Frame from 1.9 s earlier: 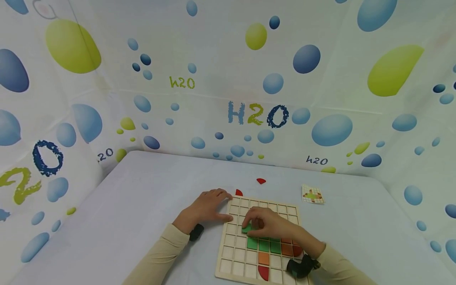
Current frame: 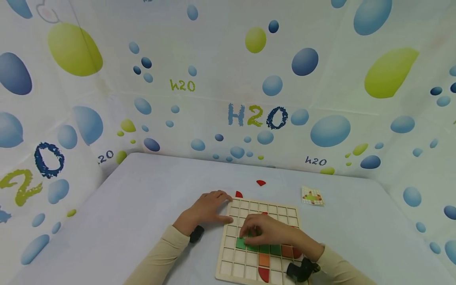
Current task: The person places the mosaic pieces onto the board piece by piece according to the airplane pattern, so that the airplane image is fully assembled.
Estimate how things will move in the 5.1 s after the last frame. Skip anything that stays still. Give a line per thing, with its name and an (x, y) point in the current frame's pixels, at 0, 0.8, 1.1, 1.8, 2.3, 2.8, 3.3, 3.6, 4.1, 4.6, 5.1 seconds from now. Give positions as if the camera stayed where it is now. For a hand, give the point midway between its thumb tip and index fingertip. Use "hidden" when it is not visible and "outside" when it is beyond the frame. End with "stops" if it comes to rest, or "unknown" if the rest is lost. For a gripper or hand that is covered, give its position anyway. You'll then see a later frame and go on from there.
red quarter-circle mosaic tile: (261, 183) (261, 183) (261, 183) (261, 183) (261, 183) (260, 181) (262, 186) (262, 189) (263, 190) (259, 194) (253, 202)
right hand: (237, 240) (245, 219) (250, 212) (258, 199) (260, 190) (257, 187) (256, 189) (256, 191) (256, 193) (252, 196) (247, 204)

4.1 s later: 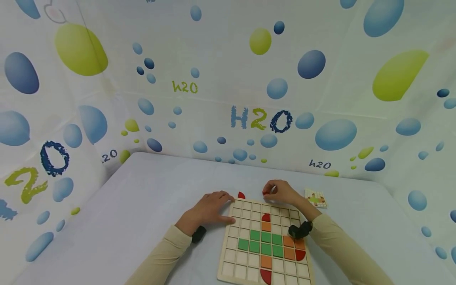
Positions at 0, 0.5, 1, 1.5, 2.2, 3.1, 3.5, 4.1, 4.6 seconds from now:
red quarter-circle mosaic tile: (265, 192) (261, 197) (255, 204) (250, 216) (245, 229) (245, 233) stops
right hand: (259, 195) (255, 198) (249, 206) (243, 218) (237, 233) (238, 236) (238, 226) (236, 213) (237, 199)

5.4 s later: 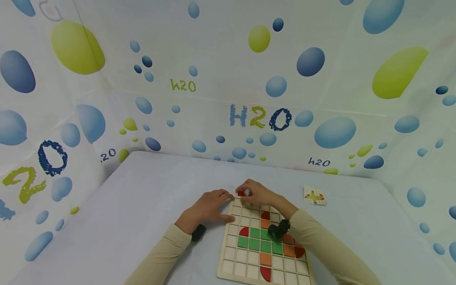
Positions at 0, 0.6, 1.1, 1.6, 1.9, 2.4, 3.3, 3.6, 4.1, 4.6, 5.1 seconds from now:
red quarter-circle mosaic tile: (241, 193) (241, 195) (240, 194) (239, 196) (239, 197) (239, 198) (237, 212) (236, 218) (234, 230) (230, 243) (230, 244)
right hand: (233, 196) (233, 197) (233, 195) (233, 195) (234, 195) (234, 196) (231, 212) (229, 219) (226, 229) (223, 241) (223, 243)

